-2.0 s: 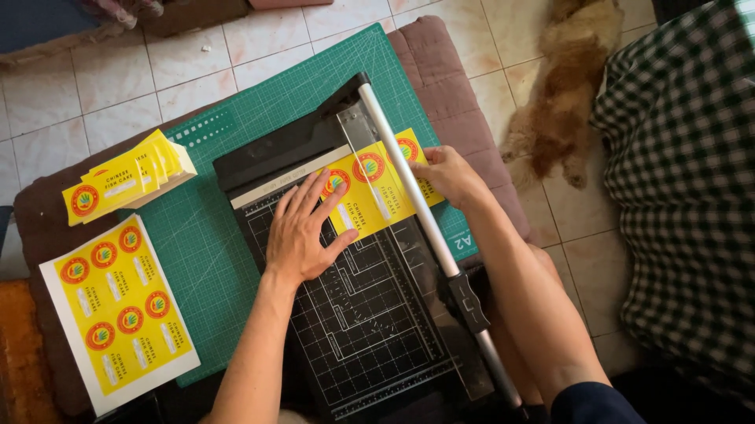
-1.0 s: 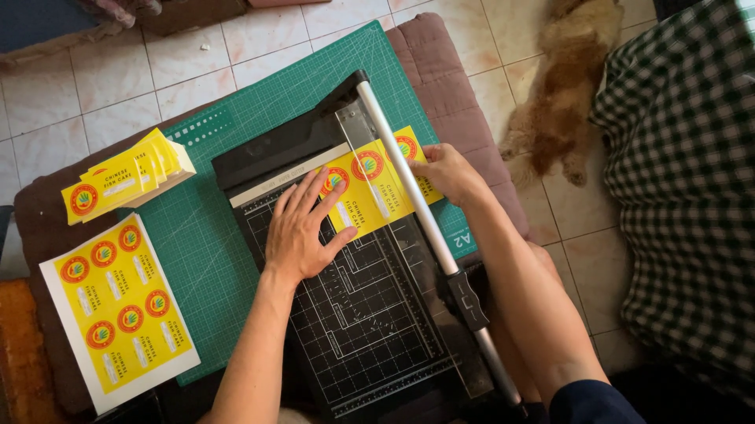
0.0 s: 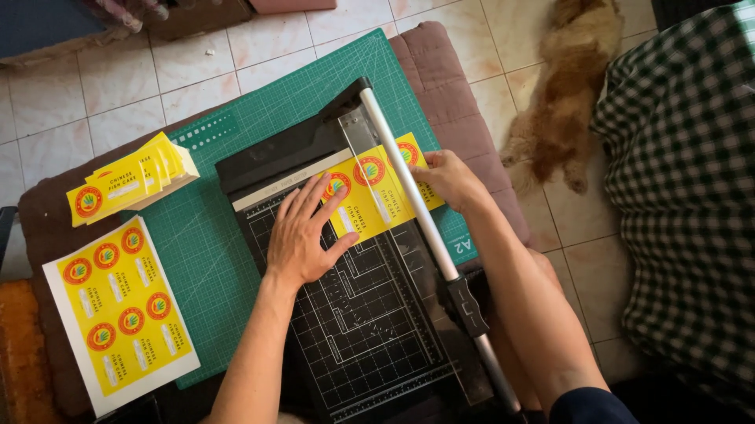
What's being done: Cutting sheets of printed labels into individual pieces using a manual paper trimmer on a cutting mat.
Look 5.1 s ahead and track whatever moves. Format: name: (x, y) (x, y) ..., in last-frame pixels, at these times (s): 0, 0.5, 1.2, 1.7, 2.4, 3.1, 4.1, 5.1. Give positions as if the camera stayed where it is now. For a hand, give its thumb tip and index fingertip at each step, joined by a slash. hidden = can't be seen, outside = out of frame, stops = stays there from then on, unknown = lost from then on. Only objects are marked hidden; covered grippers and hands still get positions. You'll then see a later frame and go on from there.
yellow label strip: (377, 192) (378, 190) (383, 191) (385, 191) (371, 200) (375, 199) (338, 226) (341, 225)
cut yellow label piece: hidden hidden hidden hidden hidden (427, 168) (365, 370) (370, 370)
paper trimmer's black sliding cutter: (467, 306) (467, 306) (467, 306) (458, 286) (395, 153) (372, 116) (372, 116) (442, 276)
left hand: (359, 237)/(346, 188) (384, 198)/(354, 188) (371, 167)/(364, 168) (378, 168)/(331, 91) (358, 168)/(334, 100) (370, 179)/(343, 120) (334, 250)/(332, 212) (344, 251)/(332, 212)
right hand: (398, 172)/(399, 173) (401, 174)/(400, 173) (405, 176)/(414, 168) (446, 296)/(471, 297) (377, 156)/(401, 155) (417, 139)/(433, 140) (382, 374)/(368, 359) (398, 293)/(401, 210)

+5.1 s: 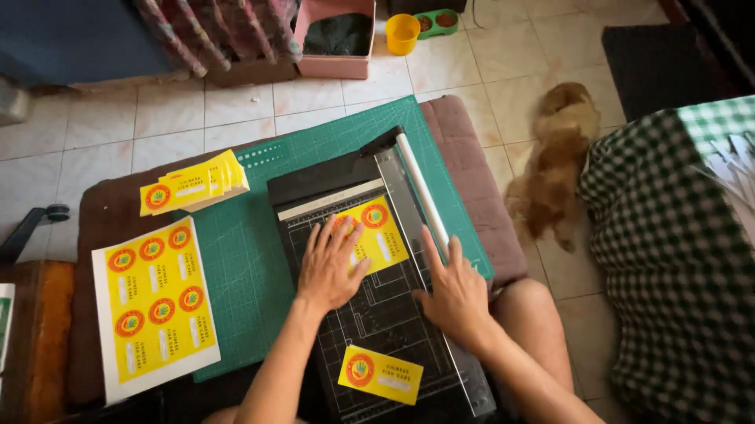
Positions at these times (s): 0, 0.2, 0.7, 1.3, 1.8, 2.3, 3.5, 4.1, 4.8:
yellow label strip: (369, 238) (371, 235) (405, 216) (410, 210) stops
paper trimmer's black sliding cutter: (454, 286) (454, 284) (473, 313) stops
left hand: (370, 260)/(362, 227) (387, 265)/(370, 222) (394, 233)/(389, 194) (400, 232)/(386, 200) (407, 240)/(388, 197) stops
right hand: (415, 299)/(425, 225) (424, 290)/(431, 220) (427, 199)/(430, 197) (405, 190)/(416, 181) (423, 194)/(426, 191) (419, 188)/(423, 198) (419, 189)/(420, 194) (417, 188)/(429, 181) (420, 189)/(420, 191)

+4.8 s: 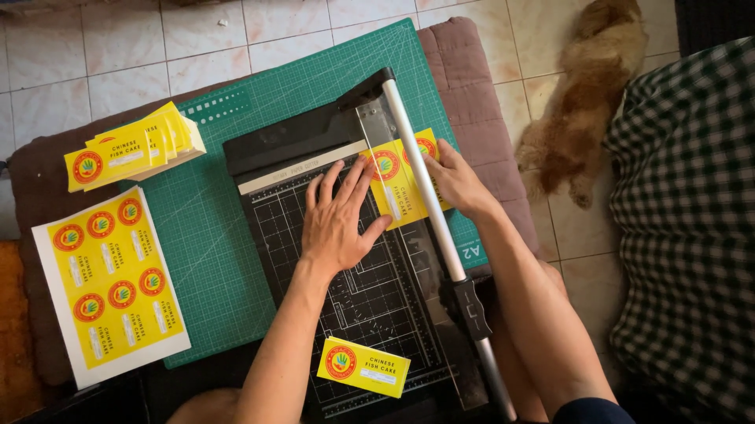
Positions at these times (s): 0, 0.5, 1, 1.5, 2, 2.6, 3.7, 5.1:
yellow label strip: (406, 179) (407, 180) (407, 180) (414, 179) (411, 179) (398, 183) (374, 207) (353, 383)
paper trimmer's black sliding cutter: (471, 310) (471, 310) (471, 310) (471, 310) (464, 295) (424, 173) (390, 109) (390, 109)
left hand: (392, 218)/(371, 165) (393, 217)/(372, 164) (393, 218)/(373, 165) (382, 173)/(381, 172) (390, 161)/(340, 59) (394, 169)/(353, 96) (366, 220)/(283, 159) (334, 405)/(296, 369)
right hand: (413, 155)/(414, 155) (408, 155)/(426, 143) (415, 154)/(420, 146) (459, 183)/(480, 177) (450, 296)/(476, 302) (405, 170)/(431, 174) (463, 185)/(489, 157) (361, 400)/(365, 371)

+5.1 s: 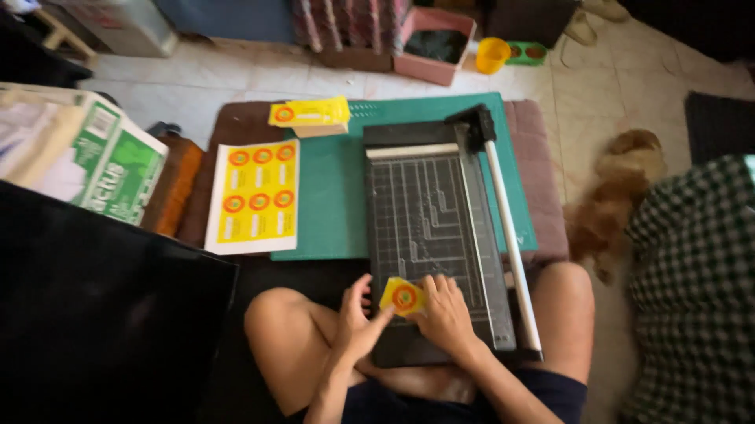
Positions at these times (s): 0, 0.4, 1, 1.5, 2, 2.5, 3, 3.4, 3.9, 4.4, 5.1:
yellow label strip: (408, 298) (389, 282) (372, 243) (298, 105) (316, 107) hidden hidden hidden hidden hidden hidden
printed yellow label sheets: (255, 197) (255, 197) (255, 197) (255, 197) (255, 197) (255, 197) (255, 197) (258, 196) (261, 196) (372, 166) (416, 194)
left hand: (391, 307)/(369, 276) (373, 285)/(377, 282) (357, 251)/(340, 240) (282, 102)/(272, 103) (304, 86)/(292, 102) (309, 134)/(301, 109) (301, 132)/(302, 101) (259, 173)/(211, 155) (235, 191)/(218, 192) (337, 200)/(333, 183) (396, 207)/(379, 190)
right hand: (408, 319)/(421, 289) (409, 281)/(413, 278) (394, 239)/(393, 223) (317, 103)/(319, 83) (319, 104)/(344, 95) (338, 134)/(327, 100) (338, 126)/(328, 99) (331, 149)/(332, 137) (280, 201)/(300, 193) (411, 171)/(408, 163) (454, 189)/(466, 181)

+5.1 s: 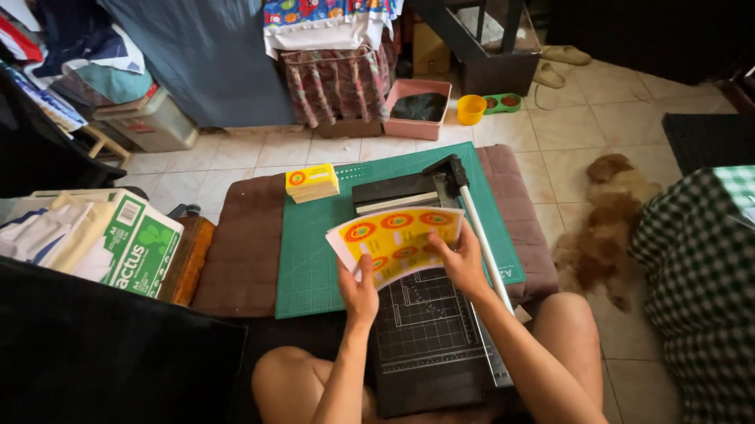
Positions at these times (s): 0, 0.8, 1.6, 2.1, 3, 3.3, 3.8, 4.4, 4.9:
printed yellow label sheets: (395, 243) (397, 250) (395, 278) (372, 285) (387, 256) (386, 262) (377, 252) (380, 249) (386, 246)
paper trimmer's black sliding cutter: (454, 174) (454, 174) (454, 174) (454, 174) (454, 174) (454, 174) (469, 215) (500, 308) (486, 285)
left hand: (375, 257)/(360, 243) (386, 264)/(372, 260) (402, 251)/(370, 180) (328, 275)/(324, 274) (363, 254)/(353, 266) (358, 257)/(348, 267) (356, 245)/(344, 256) (358, 243)/(347, 253) (365, 242)/(353, 249)
right hand: (422, 234)/(433, 226) (421, 249)/(430, 243) (403, 283)/(411, 276) (421, 274)/(428, 266) (414, 251)/(428, 253) (435, 216)/(453, 207) (462, 223)/(480, 211) (468, 302)/(481, 252) (450, 281)/(456, 222)

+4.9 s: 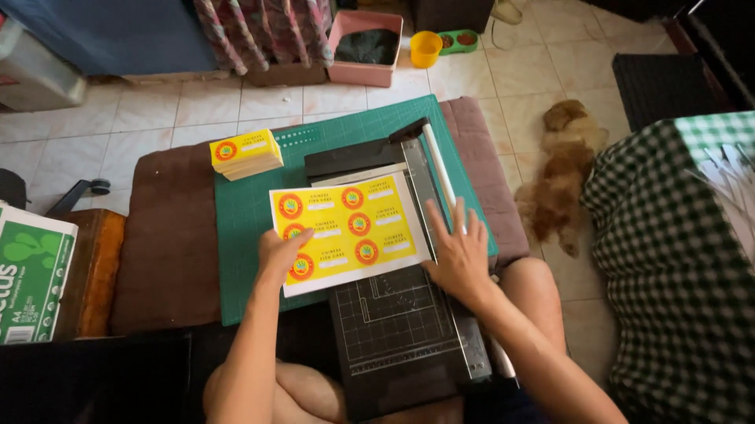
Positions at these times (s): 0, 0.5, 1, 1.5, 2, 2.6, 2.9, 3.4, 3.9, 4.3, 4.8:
printed yellow label sheets: (349, 232) (365, 226) (380, 220) stops
paper trimmer's black sliding cutter: (465, 271) (471, 278) (481, 292) stops
left hand: (325, 233)/(310, 240) (337, 226)/(324, 233) (354, 219)/(342, 224) (351, 219)/(339, 227) (355, 213)/(345, 218) (326, 205)/(315, 199) (323, 202)/(310, 195) (344, 286)/(341, 257) (349, 281)/(344, 270) (350, 266)/(339, 244) (332, 208)/(318, 195)
right hand: (425, 267)/(429, 202) (442, 274)/(444, 204) (441, 191)/(440, 185) (438, 190)/(434, 182) (441, 191)/(443, 178) (433, 191)/(440, 180) (433, 190)/(442, 180) (458, 213)/(457, 195) (436, 213)/(443, 192) (428, 188)/(438, 170) (422, 181)/(432, 166)

